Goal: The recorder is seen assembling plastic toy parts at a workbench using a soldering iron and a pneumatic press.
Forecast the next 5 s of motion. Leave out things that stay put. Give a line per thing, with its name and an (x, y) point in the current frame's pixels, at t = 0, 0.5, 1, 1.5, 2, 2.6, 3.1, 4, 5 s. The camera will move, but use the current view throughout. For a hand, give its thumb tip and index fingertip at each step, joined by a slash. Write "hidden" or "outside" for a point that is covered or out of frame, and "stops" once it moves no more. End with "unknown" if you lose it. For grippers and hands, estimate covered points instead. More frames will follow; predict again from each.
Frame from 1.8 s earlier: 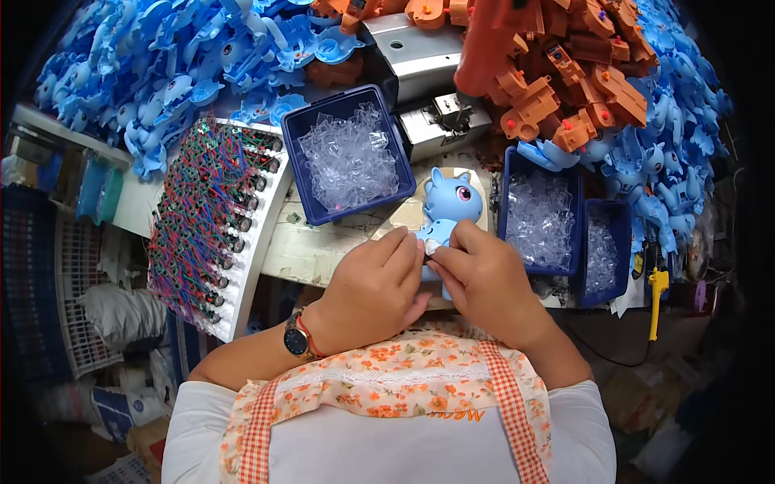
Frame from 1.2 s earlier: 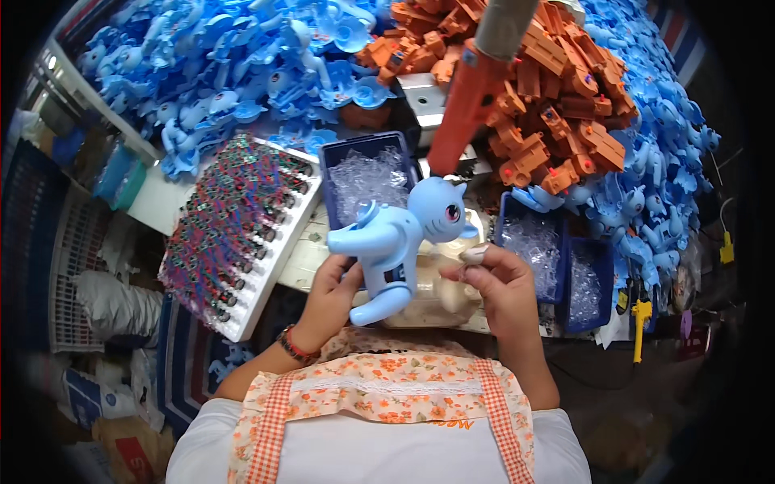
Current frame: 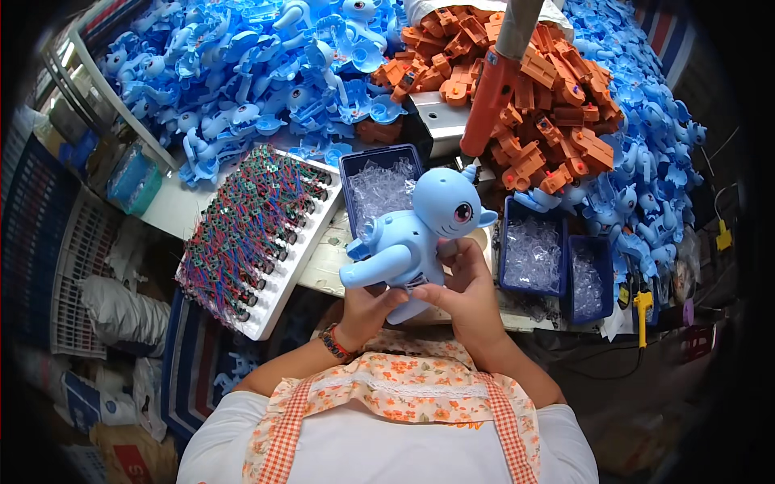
assembled blue toy pony: (412, 240) (431, 251) (437, 258) (404, 298) (237, 371) hidden hidden hidden hidden
blue pony half shell: hidden hidden hidden hidden hidden hidden (339, 117) (468, 261) (462, 265)
left hand: (399, 296)/(394, 254) (417, 295)/(416, 258) (423, 316)/(416, 257) (384, 304)/(384, 260) (233, 401)/(216, 379) (195, 353)/(182, 347) (204, 292)/(195, 281) (420, 310)/(423, 288) (414, 304)/(426, 287)
right hand: (411, 293)/(439, 245) (431, 305)/(428, 236) (416, 313)/(437, 249) (439, 339)/(439, 275) (372, 193)/(373, 178) (379, 89)/(383, 89) (365, 122)/(367, 119) (522, 230)/(520, 216) (543, 86)/(554, 58)

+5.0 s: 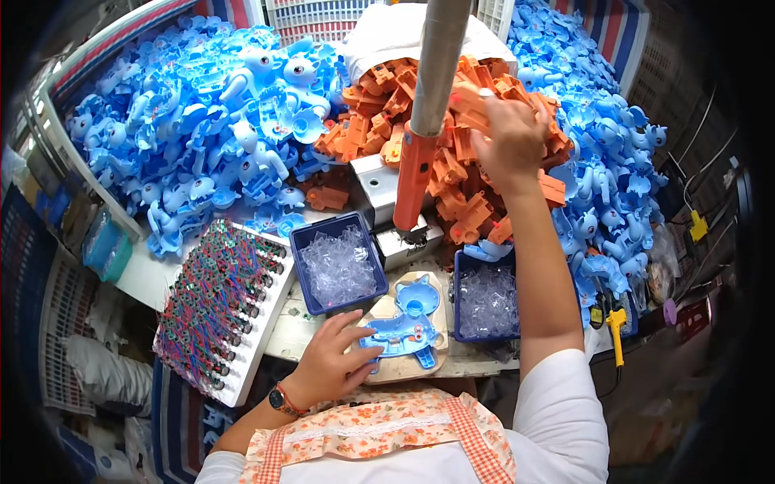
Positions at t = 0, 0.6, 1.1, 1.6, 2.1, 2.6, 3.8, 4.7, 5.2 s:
orange plastic gearbox: (472, 109) (404, 303) (386, 326) (390, 313) (389, 320) (385, 312) (388, 340) (396, 323) (400, 336)
left hand: (373, 364)/(381, 349) (402, 320)/(410, 297) (392, 336)/(385, 324) (404, 332)/(388, 312) (379, 332)/(376, 308) (390, 322)/(389, 305) (397, 353)/(393, 334) (396, 341)/(389, 318) (388, 344)/(390, 323)
right hand: (481, 130)/(489, 99) (419, 324)/(415, 312) (417, 319)/(416, 308) (415, 308)/(422, 308) (413, 322)/(430, 296) (413, 313)/(411, 273) (418, 340)/(418, 332) (419, 318)/(413, 299) (414, 343)/(410, 321)

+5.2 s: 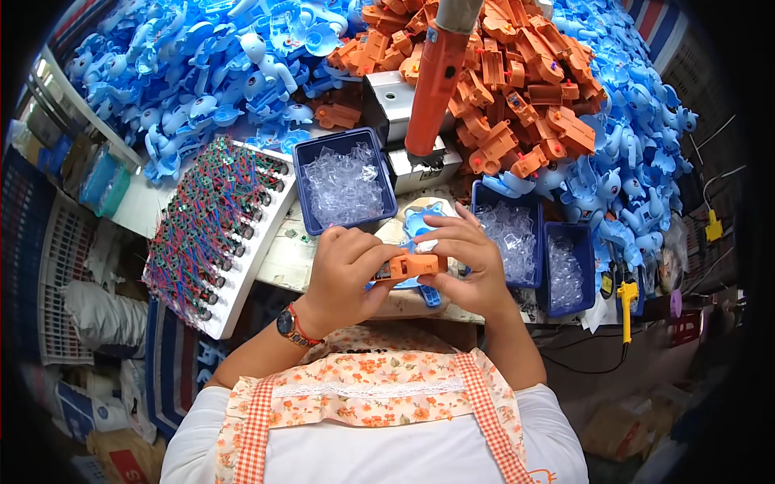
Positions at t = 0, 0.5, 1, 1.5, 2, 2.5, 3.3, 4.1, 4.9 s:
orange plastic gearbox: (409, 266) (429, 255) (430, 252) (385, 265) stops
yellow soldering iron: (627, 298) (627, 298) (627, 298) (649, 340) (589, 283) (521, 289) (399, 260) (353, 254) (340, 245)
small circuit board with red and blue wires: hidden hidden hidden hidden hidden (236, 207) (300, 250) (325, 282) (328, 298)
left hand: (394, 276)/(399, 251) (404, 274)/(400, 251) (413, 283)/(408, 261) (255, 215)/(250, 205) (242, 200)/(235, 195) (221, 209)/(228, 199) (275, 261)/(267, 234) (315, 288)/(313, 270) (324, 305)/(331, 290)
right hand: (423, 278)/(422, 251) (504, 266)/(514, 251) (627, 303)/(633, 305) (664, 335)/(667, 331) (629, 290)/(621, 271) (593, 297)/(580, 270) (475, 299)/(470, 267) (346, 310)/(336, 275) (332, 294)/(315, 272)

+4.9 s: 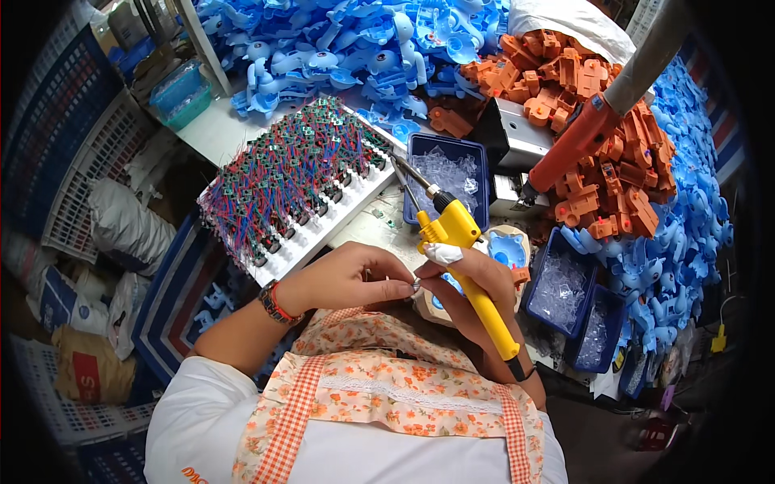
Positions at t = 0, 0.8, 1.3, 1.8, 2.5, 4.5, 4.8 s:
yellow soldering iron: (454, 240) (484, 231) (480, 241) (499, 244) (485, 242) (480, 239) (553, 286)
small circuit board with red and blue wires: (414, 286) (426, 278) (428, 278) (427, 274) (440, 296) (419, 258) (402, 250)
left hand: (403, 291)/(410, 279) (413, 279)/(422, 268) (416, 278)/(419, 268) (428, 285)/(428, 267) (427, 309)/(443, 288) (414, 266)/(417, 262) (419, 249)/(415, 247)
right hand: (422, 282)/(428, 256) (455, 267)/(458, 241) (448, 281)/(461, 252) (457, 283)/(478, 255) (459, 276)/(475, 245) (440, 275)/(460, 246) (564, 308)/(577, 272)

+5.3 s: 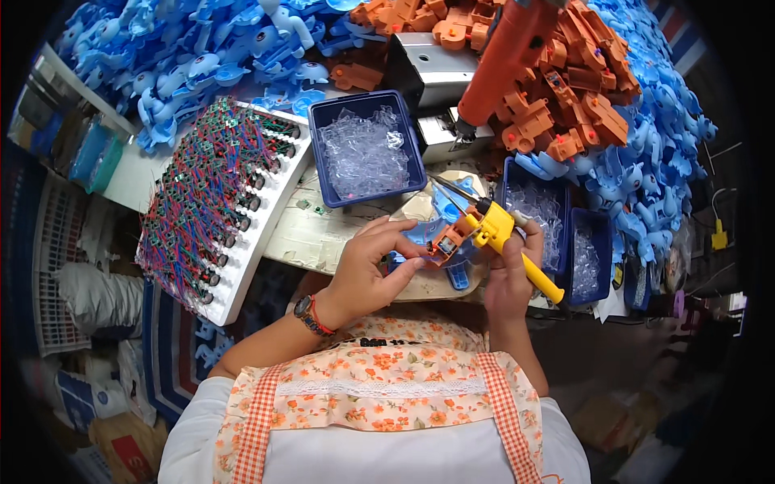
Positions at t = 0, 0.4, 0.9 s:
yellow soldering iron: (496, 230) (515, 320) (482, 326)
right hand: (517, 243)/(520, 215) (504, 350)/(549, 312) (465, 348)/(502, 334)

